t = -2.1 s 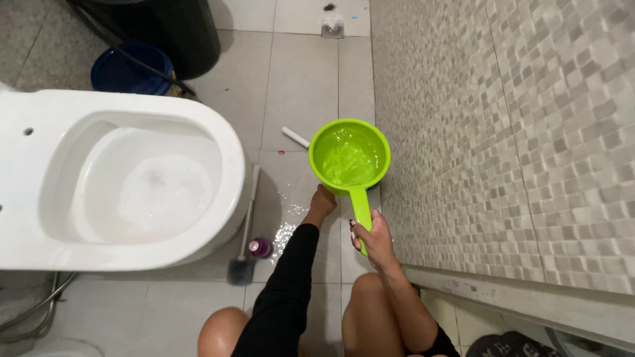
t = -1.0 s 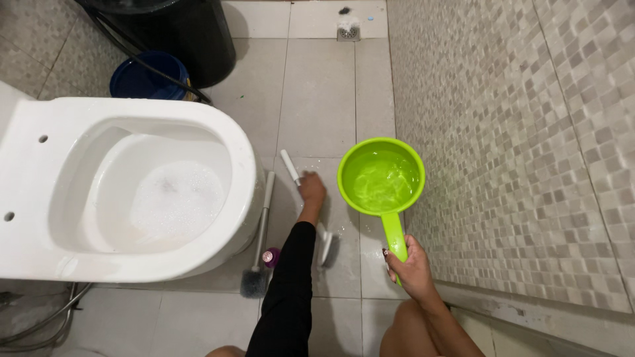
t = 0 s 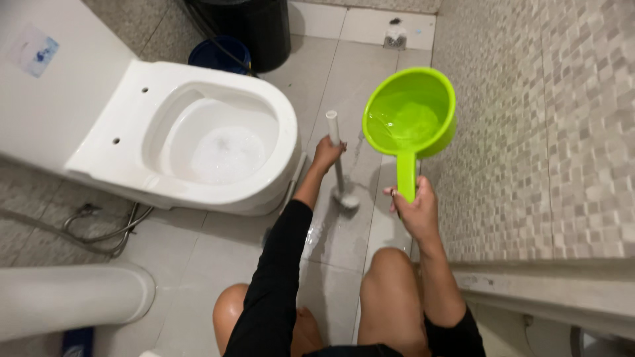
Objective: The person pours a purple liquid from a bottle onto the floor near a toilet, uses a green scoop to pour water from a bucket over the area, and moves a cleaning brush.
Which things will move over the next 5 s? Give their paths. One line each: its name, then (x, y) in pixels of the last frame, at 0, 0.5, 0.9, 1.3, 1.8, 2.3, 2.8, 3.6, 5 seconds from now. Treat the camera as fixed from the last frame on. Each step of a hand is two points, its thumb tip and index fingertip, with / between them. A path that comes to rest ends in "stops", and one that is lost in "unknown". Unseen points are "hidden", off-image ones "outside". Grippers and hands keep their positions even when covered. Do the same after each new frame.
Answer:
green plastic water scoop: (410, 121) (401, 128) (388, 175) (359, 199) (297, 275) outside outside (374, 277) (273, 340)
white-headed long-handled scrub brush: (338, 165) (346, 158) (331, 199) (270, 262) outside outside outside stops
toilet brush with dark grey head: (290, 192) (290, 192) (290, 192) (290, 192) (290, 192) (290, 192) (290, 192) (292, 259) (234, 300)
left hand: (345, 142)/(342, 142) (354, 149)/(350, 143) (339, 186)/(335, 183) (261, 251)/(258, 237) outside outside outside (301, 231)/(299, 227) (218, 329)/(214, 319)
right hand: (395, 190)/(403, 186) (391, 193)/(397, 186) (397, 223)/(401, 217) (373, 242)/(377, 236) (325, 324)/(328, 318) outside outside outside/(400, 352) outside

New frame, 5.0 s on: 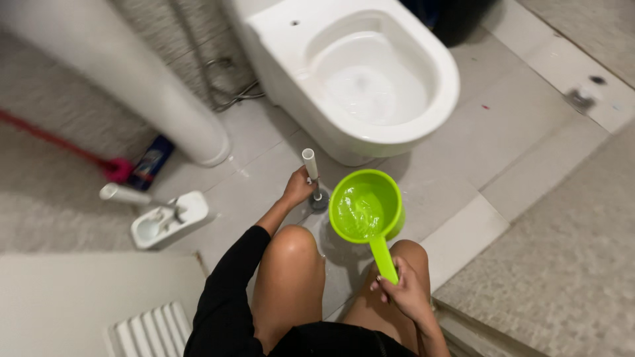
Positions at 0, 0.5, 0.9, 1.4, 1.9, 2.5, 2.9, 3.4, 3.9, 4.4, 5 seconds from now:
green plastic water scoop: (368, 212) (255, 165) (243, 162) (242, 163) (266, 179) (371, 212) (371, 220) (259, 182) (249, 164) (308, 208) (289, 205)
toilet brush with dark grey head: (315, 180) (237, 175) (157, 183) (74, 184) (90, 207) stops
purple bottle with pink cap: (358, 181) (358, 181) (358, 181) (358, 181) (358, 181) (358, 181) (356, 190) (214, 190) (204, 211) (233, 197) (232, 198)
left hand: (314, 183)/(316, 174) (232, 183)/(235, 171) (159, 186)/(160, 181) (85, 180)/(72, 174) (123, 198)/(115, 213) (353, 190)/(348, 163) (351, 190)/(352, 173) (217, 182)/(197, 176) (209, 203)/(191, 198) (239, 190)/(224, 184) (239, 195)/(224, 188)
right hand: (379, 276)/(381, 267) (274, 224)/(277, 214) (268, 206)/(270, 199) (261, 206)/(263, 199) (286, 223)/(288, 217) (380, 276)/(385, 272) (381, 275)/(380, 276) (290, 193)/(284, 196) (273, 178)/(267, 182) (353, 240)/(335, 234) (343, 236)/(327, 234)

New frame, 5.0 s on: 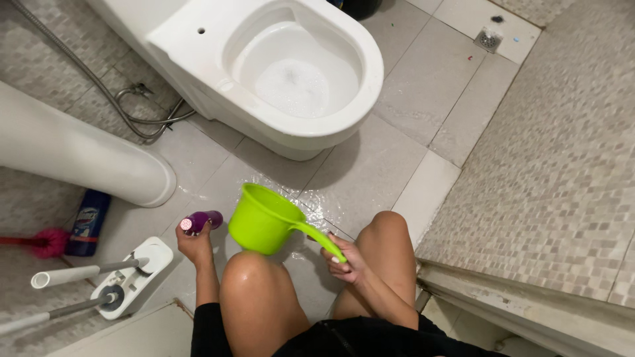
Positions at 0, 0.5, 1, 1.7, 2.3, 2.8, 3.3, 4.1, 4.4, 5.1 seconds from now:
green plastic water scoop: (269, 220) (238, 208) (240, 212) (224, 202) (234, 197) (315, 175) (475, 111) outside outside outside
white-headed long-handled scrub brush: (101, 269) (101, 269) (101, 269) (101, 269) (26, 214) (135, 139) outside outside outside outside
purple bottle with pink cap: (200, 222) (176, 253) (154, 247) (104, 243) (50, 213) (117, 156) hidden hidden hidden outside
left hand: (209, 221)/(190, 219) (186, 248)/(166, 248) (172, 238)/(149, 238) (121, 227)/(100, 228) (99, 212)/(43, 184) (198, 207)/(172, 133) (429, 105)/outside outside outside outside
right hand: (332, 235)/(316, 238) (295, 230)/(281, 232) (275, 220)/(270, 224) (252, 217)/(249, 221) (262, 213)/(259, 215) (329, 215)/(323, 211) (451, 190)/(423, 156) outside outside outside

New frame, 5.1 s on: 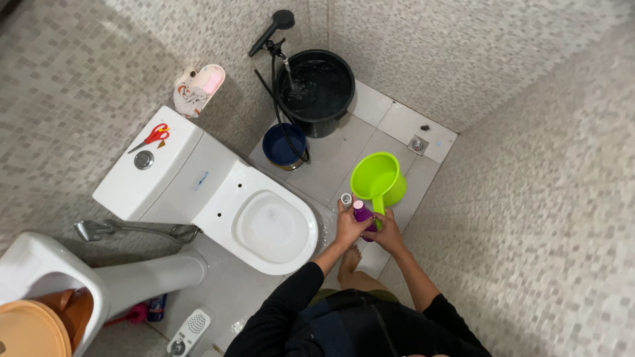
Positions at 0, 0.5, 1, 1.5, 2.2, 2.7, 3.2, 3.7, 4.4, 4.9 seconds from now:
green plastic water scoop: (378, 180) (426, 158) (380, 204) (375, 250) (329, 330) (381, 334) outside (28, 266) (21, 265) (45, 263)
white-headed long-handled scrub brush: (346, 202) (341, 205) (311, 256) (279, 330) outside outside outside outside outside outside
purple bottle with pink cap: (364, 219) (385, 201) (397, 254) (391, 300) outside outside outside (66, 300) (47, 304) (62, 299)
left hand: (371, 220)/(364, 207) (361, 223)/(342, 195) (315, 271)/(313, 246) (278, 350)/(283, 321) outside outside outside outside outside outside/(135, 356)
right hand: (362, 236)/(369, 214) (397, 216)/(401, 200) (376, 250)/(381, 240) (367, 301)/(374, 288) outside outside outside (37, 342)/(43, 310) (58, 332)/(30, 311) (92, 332)/(60, 310)

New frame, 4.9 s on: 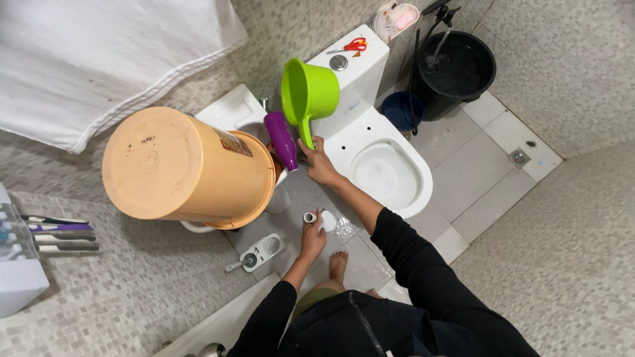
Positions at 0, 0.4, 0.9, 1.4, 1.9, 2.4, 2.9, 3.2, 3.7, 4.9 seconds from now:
green plastic water scoop: (309, 94) (305, 91) (309, 89) (365, 160) (406, 225) (468, 259) (435, 266) (424, 266) (423, 267) (413, 266)
white-headed long-handled scrub brush: (319, 219) (314, 227) (310, 226) (332, 233) (368, 256) (377, 255) (372, 242) (369, 241) (369, 236) (459, 321)
purple bottle with pink cap: (281, 139) (279, 142) (284, 154) stops
left hand: (323, 230)/(317, 207) (319, 234)/(313, 212) (316, 235)/(309, 212) (337, 239)/(337, 221) (362, 258)/(380, 247) (371, 253)/(389, 241) (369, 238)/(376, 232) (367, 234)/(376, 226) (369, 233)/(375, 222) (333, 296)/(333, 276)
right hand: (314, 167)/(300, 140) (294, 165)/(291, 135) (307, 158)/(297, 129) (369, 204)/(368, 183) (419, 258)/(413, 248) (475, 292)/(470, 279) (441, 280)/(440, 269) (429, 276)/(427, 267) (428, 275)/(426, 267) (425, 271)/(421, 265)

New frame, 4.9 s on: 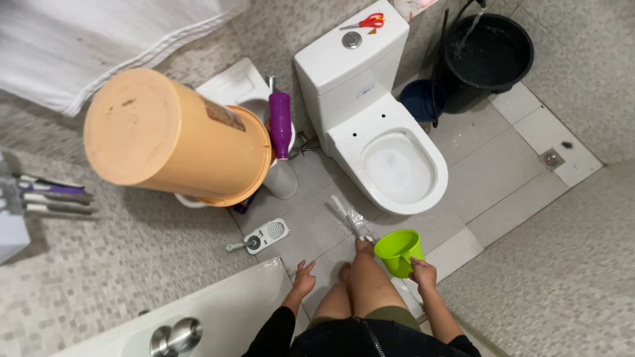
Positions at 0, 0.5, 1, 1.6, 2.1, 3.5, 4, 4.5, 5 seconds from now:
green plastic water scoop: (400, 253) (403, 267) (421, 258) (414, 267) (444, 274) (480, 228) (469, 210) (486, 212) (501, 207)
left hand: (313, 276)/(316, 257) (301, 268)/(304, 251) (305, 272)/(311, 256) (312, 247)/(320, 233) (321, 266)/(326, 258) (420, 240)/(421, 238) (459, 230)/(458, 230) (471, 227)/(470, 229) (482, 219)/(481, 221)
right hand: (412, 259)/(408, 253) (414, 270)/(409, 266) (428, 263)/(422, 256) (424, 277)/(420, 269) (454, 284)/(449, 275) (485, 253)/(483, 245) (491, 262)/(497, 251) outside (630, 302)/(631, 292)

